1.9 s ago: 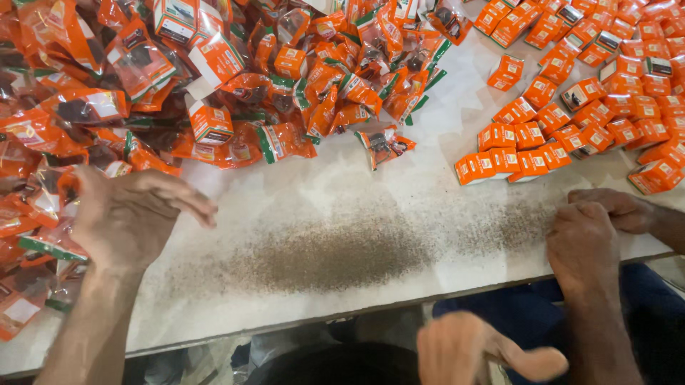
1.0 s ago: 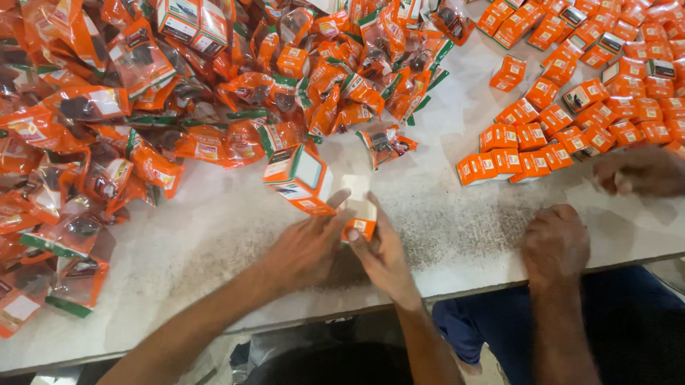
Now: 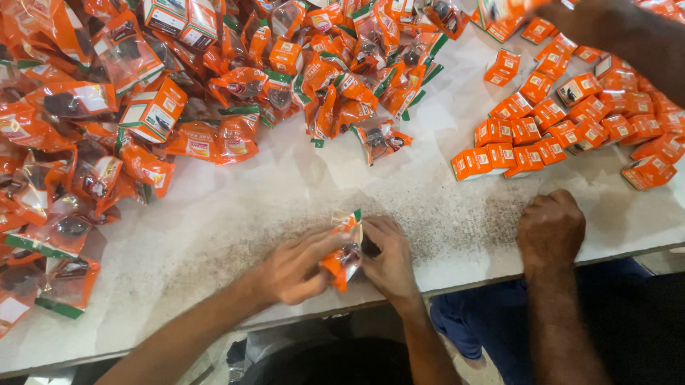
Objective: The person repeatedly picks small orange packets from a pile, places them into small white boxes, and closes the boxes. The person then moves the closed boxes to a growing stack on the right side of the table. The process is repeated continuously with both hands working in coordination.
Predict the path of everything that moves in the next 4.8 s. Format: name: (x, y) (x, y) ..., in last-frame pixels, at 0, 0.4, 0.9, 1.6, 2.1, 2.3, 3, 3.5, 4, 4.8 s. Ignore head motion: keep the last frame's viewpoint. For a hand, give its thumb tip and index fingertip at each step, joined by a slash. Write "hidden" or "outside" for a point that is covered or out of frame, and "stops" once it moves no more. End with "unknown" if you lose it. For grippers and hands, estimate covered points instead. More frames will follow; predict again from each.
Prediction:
small orange and white box: (349, 233) (344, 227) (346, 225) (349, 230) (352, 233) (352, 232) (354, 237) (418, 185) (445, 158) (445, 158)
small orange and white box: (167, 14) (167, 14) (167, 14) (167, 14) (167, 14) (167, 14) (167, 14) (167, 14) (257, 105) (370, 220)
orange plastic packet: (342, 252) (342, 229) (344, 230) hidden hidden hidden hidden hidden hidden hidden
orange plastic packet: (380, 139) (380, 139) (380, 139) (380, 139) (380, 139) (380, 139) (380, 139) (380, 139) (380, 139) (394, 148)
left hand: (327, 263)/(316, 265) (334, 244)/(340, 236) (343, 220)/(338, 218) (337, 227)/(347, 215) (340, 246)/(345, 237) (337, 241)/(345, 229) (332, 261)/(337, 247) (289, 189)/(288, 174) unknown
right hand: (351, 248)/(354, 221) (342, 255)/(351, 222) (340, 247)/(366, 218) (349, 249)/(352, 227) (348, 249)/(368, 224) (349, 249)/(365, 223) (352, 251)/(366, 216) (389, 216)/(431, 186) (371, 229)/(410, 192) (365, 245)/(382, 211)

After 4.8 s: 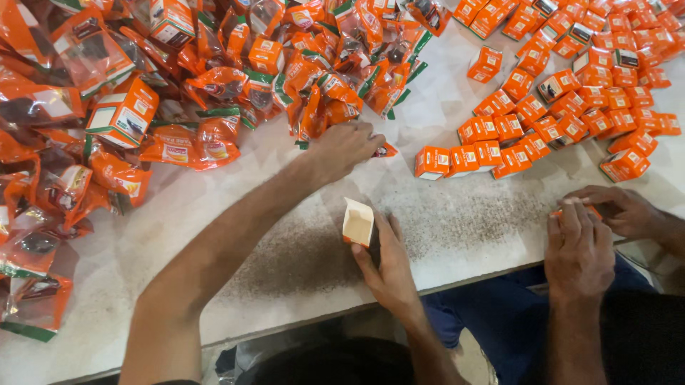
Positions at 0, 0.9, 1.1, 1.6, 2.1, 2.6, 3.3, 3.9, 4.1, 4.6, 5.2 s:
small orange and white box: (358, 224) (350, 226) (350, 230) (344, 228) (345, 231) (347, 237) (423, 180) (439, 186) stops
small orange and white box: hidden hidden hidden hidden (218, 14) (218, 14) (218, 14) (334, 230) (334, 228) (333, 233) (337, 217)
orange plastic packet: (380, 148) (349, 235) (351, 234) (340, 227) hidden hidden hidden hidden hidden hidden hidden
orange plastic packet: (216, 138) (216, 138) (216, 138) (216, 138) (216, 138) (216, 138) (216, 138) (216, 138) (222, 138) (316, 253) (338, 229)
left hand: (362, 155)/(374, 143) (338, 249)/(347, 227) (338, 240)/(337, 212) (338, 229)/(332, 222) (343, 229)/(343, 226) (339, 249)/(346, 235) (280, 133)/(282, 106) (315, 213)/(315, 184) (240, 165)/(226, 113) (318, 249)/(301, 249) (336, 235)/(334, 218)
right hand: (353, 247)/(369, 213) (341, 255)/(352, 223) (342, 255)/(352, 221) (346, 251)/(352, 220) (346, 250)/(349, 223) (347, 249)/(365, 233) (381, 217)/(426, 182) (333, 251)/(351, 211) (334, 252)/(351, 215) (331, 253)/(346, 224) (326, 255)/(342, 219)

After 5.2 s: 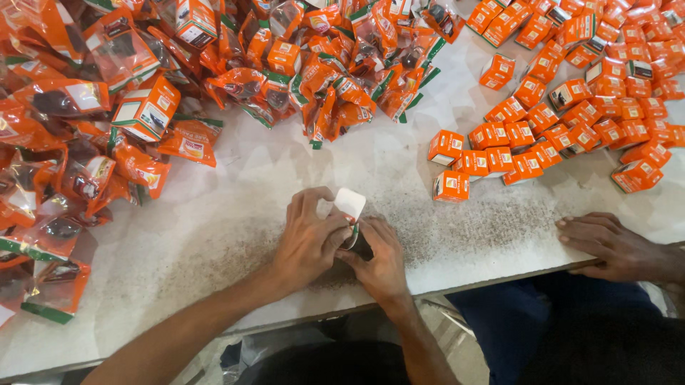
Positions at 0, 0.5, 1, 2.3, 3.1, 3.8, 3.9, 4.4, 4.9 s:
small orange and white box: (347, 217) (337, 223) (341, 227) (414, 189) (434, 168) stops
small orange and white box: hidden hidden hidden hidden (372, 230) (345, 232) (345, 230) (351, 222) (347, 223)
orange plastic packet: (348, 228) (332, 229) hidden hidden hidden hidden hidden hidden hidden
orange plastic packet: hidden hidden hidden hidden hidden (324, 205) (314, 194) (347, 230) (348, 227)
left hand: (345, 235)/(343, 218) (343, 234)/(346, 216) (341, 233)/(337, 227) (237, 171)/(230, 153) (342, 198)/(327, 168) (312, 220)/(322, 199) (310, 215)/(313, 195) (342, 244)/(347, 225) (341, 233)/(344, 214)
right hand: (334, 254)/(351, 220) (341, 252)/(346, 224) (343, 249)/(345, 227) (379, 221)/(417, 187) (361, 246)/(374, 224) (346, 250)/(358, 214) (347, 251)/(358, 217) (351, 247)/(353, 214) (347, 252)/(352, 213)

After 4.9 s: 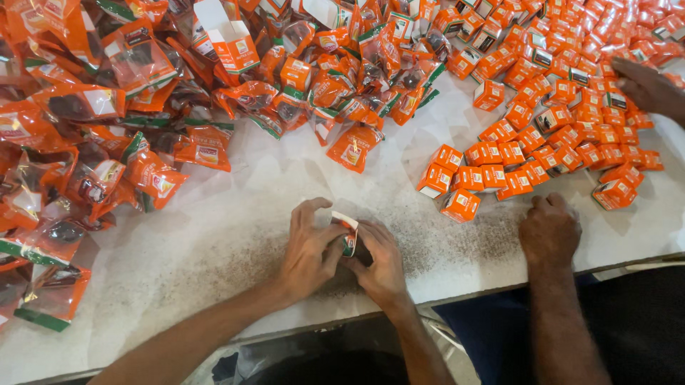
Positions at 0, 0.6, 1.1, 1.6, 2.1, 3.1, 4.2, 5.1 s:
small orange and white box: (345, 233) (336, 238) (335, 237) (334, 239) (339, 243) (346, 234) (418, 193) (418, 193)
small orange and white box: (231, 43) (231, 43) (231, 43) (231, 43) (231, 43) (231, 43) (371, 235) (361, 229)
orange plastic packet: (346, 237) (331, 238) (329, 238) (328, 240) hidden hidden hidden hidden
orange plastic packet: (354, 147) (354, 147) (354, 147) (354, 147) (354, 147) (354, 147) (370, 162) (370, 242)
left hand: (339, 243)/(342, 224) (307, 305)/(305, 283) outside/(282, 367) (293, 296)/(300, 280) (333, 244)/(342, 227) (314, 236)/(326, 217) (361, 173)/(363, 152) (337, 261)/(355, 243)
right hand: (343, 262)/(350, 223) (348, 260)/(343, 229) (336, 259)/(341, 229) (339, 258)/(341, 232) (340, 260)/(348, 237) (349, 246)/(360, 205) (355, 259)/(376, 228) (351, 260)/(365, 232)

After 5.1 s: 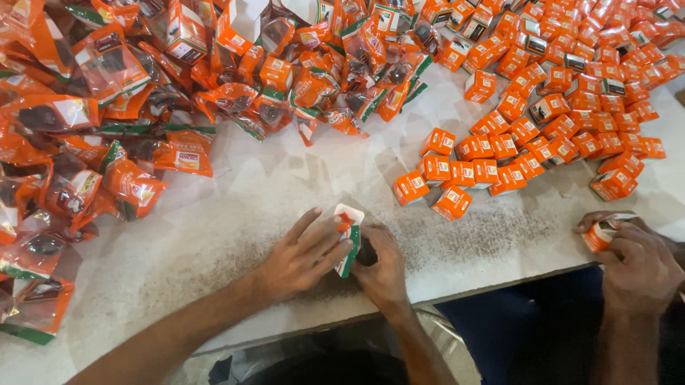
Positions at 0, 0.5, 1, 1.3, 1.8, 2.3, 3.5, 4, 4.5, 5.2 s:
small orange and white box: (349, 227) (349, 220) (342, 230) (343, 228) (345, 238) (348, 239) (487, 196) stops
small orange and white box: hidden hidden hidden (302, 48) (302, 48) (302, 48) (378, 201) (345, 234) (350, 234) (348, 224)
orange plastic packet: (346, 244) (345, 227) (339, 236) (337, 231) hidden hidden hidden hidden hidden hidden
orange plastic packet: hidden hidden hidden hidden hidden hidden hidden (321, 123) (348, 235) (348, 228)
left hand: (328, 259)/(346, 241) (348, 248)/(349, 232) (343, 237)/(341, 224) (333, 237)/(343, 229) (336, 239)/(350, 224) (335, 258)/(343, 242) (359, 201)/(358, 197) (307, 162)/(324, 140) (333, 261)/(337, 251) (338, 227)/(337, 207)
right hand: (345, 258)/(357, 229) (339, 255)/(356, 224) (337, 259)/(359, 226) (346, 255)/(347, 229) (350, 255)/(353, 234) (344, 255)/(361, 235) (380, 218)/(386, 179) (344, 252)/(353, 217) (349, 255)/(349, 226) (338, 253)/(353, 217)

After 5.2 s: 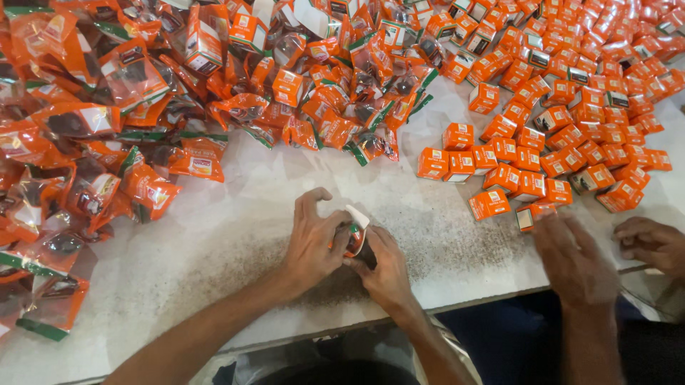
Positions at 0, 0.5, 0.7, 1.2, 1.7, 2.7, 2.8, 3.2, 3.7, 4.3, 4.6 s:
small orange and white box: (353, 232) (349, 233) (348, 235) (348, 244) (352, 241) (457, 193) stops
small orange and white box: hidden hidden (277, 39) (277, 39) (277, 39) (369, 217) (368, 217) (364, 223) (355, 219) (356, 225) (342, 245)
left hand: (344, 234)/(342, 215) (341, 235)/(346, 230) (342, 227)/(345, 230) (344, 259)/(354, 238) (336, 259)/(346, 241) (202, 20)/(187, 14) (198, 37)/(175, 18) unknown
right hand: (344, 260)/(358, 225) (351, 259)/(354, 227) (353, 258)/(353, 229) (353, 257)/(368, 236) (360, 254)/(369, 217) (361, 238)/(378, 206) (361, 239)/(377, 208) (358, 245)/(376, 211) (347, 245)/(363, 210) (348, 249)/(360, 215) (341, 265)/(348, 230)

